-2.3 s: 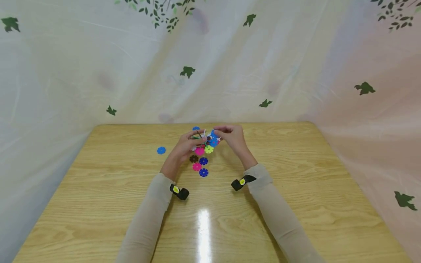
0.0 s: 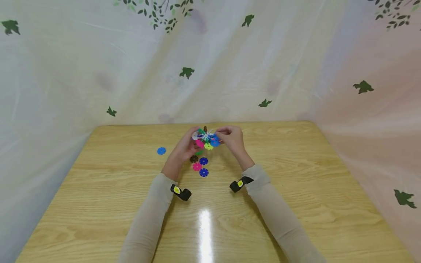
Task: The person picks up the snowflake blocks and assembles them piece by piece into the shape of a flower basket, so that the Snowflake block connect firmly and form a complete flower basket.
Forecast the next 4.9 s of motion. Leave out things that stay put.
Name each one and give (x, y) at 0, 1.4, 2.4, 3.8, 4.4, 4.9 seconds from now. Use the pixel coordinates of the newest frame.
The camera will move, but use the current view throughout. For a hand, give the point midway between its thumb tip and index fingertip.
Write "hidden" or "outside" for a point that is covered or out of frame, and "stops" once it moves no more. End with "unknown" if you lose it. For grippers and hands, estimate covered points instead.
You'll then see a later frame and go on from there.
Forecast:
multicolored snowflake block assembly: (205, 139) (194, 141) (195, 142) (199, 140) stops
light blue snowflake block: hidden (230, 135) (237, 142) (212, 134) (211, 135) (209, 136)
right hand: (216, 132) (229, 135) (238, 143) (213, 132) stops

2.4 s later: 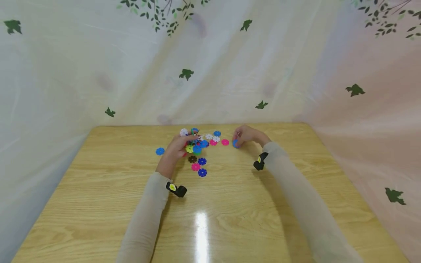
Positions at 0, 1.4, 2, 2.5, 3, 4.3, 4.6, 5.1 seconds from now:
light blue snowflake block: (235, 143) (211, 135) (210, 136) (208, 137) (207, 136) hidden hidden hidden
right hand: (236, 144) (212, 133) (210, 133) (209, 134) (209, 133) (225, 140) (224, 142) (229, 146)

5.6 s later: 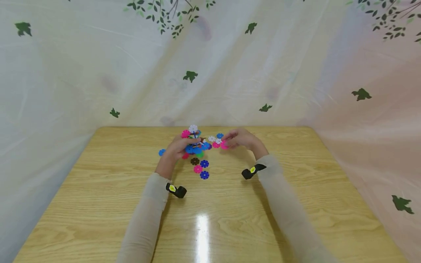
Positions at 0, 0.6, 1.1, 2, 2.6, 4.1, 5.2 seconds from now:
multicolored snowflake block assembly: (195, 142) (198, 142) (199, 142) (200, 142) (199, 140) (192, 133) (194, 137)
pink snowflake block: (224, 145) (213, 137) (212, 137) (211, 136) (210, 135) (204, 135) (205, 142)
left hand: (200, 138) (203, 138) (205, 137) (205, 138) (204, 135) (195, 129) (195, 134)
right hand: (224, 142) (214, 133) (213, 134) (212, 134) (211, 132) (216, 127) (221, 143)

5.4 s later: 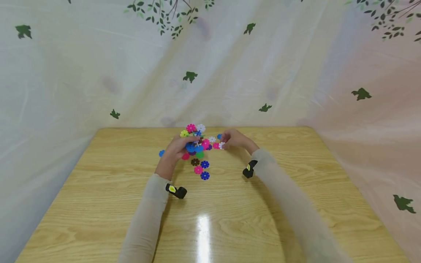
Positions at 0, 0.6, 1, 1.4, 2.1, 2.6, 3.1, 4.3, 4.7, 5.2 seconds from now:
multicolored snowflake block assembly: (195, 139) (198, 141) (198, 141) (198, 141) (199, 141) (199, 140) (197, 132) (208, 131) (206, 132) (204, 134)
pink snowflake block: (205, 143) (208, 145) (208, 146) (209, 145) (209, 145) (210, 144) (206, 134) hidden hidden hidden
white snowflake block: (221, 145) (216, 136) (211, 135) (209, 136) (208, 135) (208, 135) (195, 134) hidden hidden hidden
left hand: (199, 137) (201, 139) (201, 138) (201, 137) (202, 136) (202, 135) (194, 124) (194, 122) (205, 127) (204, 127)
right hand: (222, 145) (217, 134) (212, 132) (211, 133) (210, 134) (210, 133) (199, 131) (207, 136) (209, 133) (213, 133)

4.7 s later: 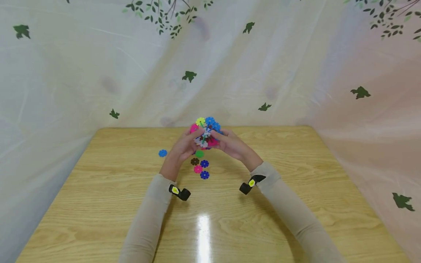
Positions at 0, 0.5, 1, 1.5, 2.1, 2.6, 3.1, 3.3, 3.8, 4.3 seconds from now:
pink snowflake block: (216, 145) (216, 145) (216, 145) (216, 145) (220, 145) (219, 135) (214, 126) stops
right hand: (209, 133) (213, 133) (223, 133) (217, 143) (221, 145) (221, 134) (216, 123) stops

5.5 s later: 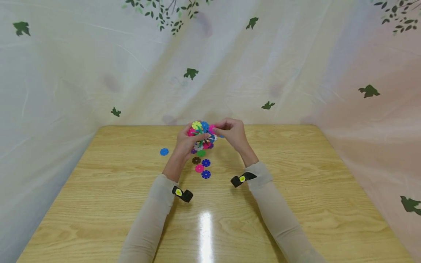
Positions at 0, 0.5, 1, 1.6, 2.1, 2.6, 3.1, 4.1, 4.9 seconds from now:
multicolored snowflake block assembly: (202, 135) (201, 135) (196, 133) (198, 134) (202, 139) (206, 142) stops
pink snowflake block: (212, 129) (210, 130) (208, 128) (209, 131) (213, 135) (217, 139) stops
light blue snowflake block: (222, 136) (222, 136) (222, 136) (222, 134) (226, 139) (217, 130) (214, 132) stops
left hand: (204, 127) (203, 127) (199, 125) (201, 126) (205, 130) (209, 135) (209, 134) (211, 135) (207, 131)
right hand: (215, 128) (214, 127) (224, 126) (222, 134) (225, 137) (218, 126) (215, 129) stops

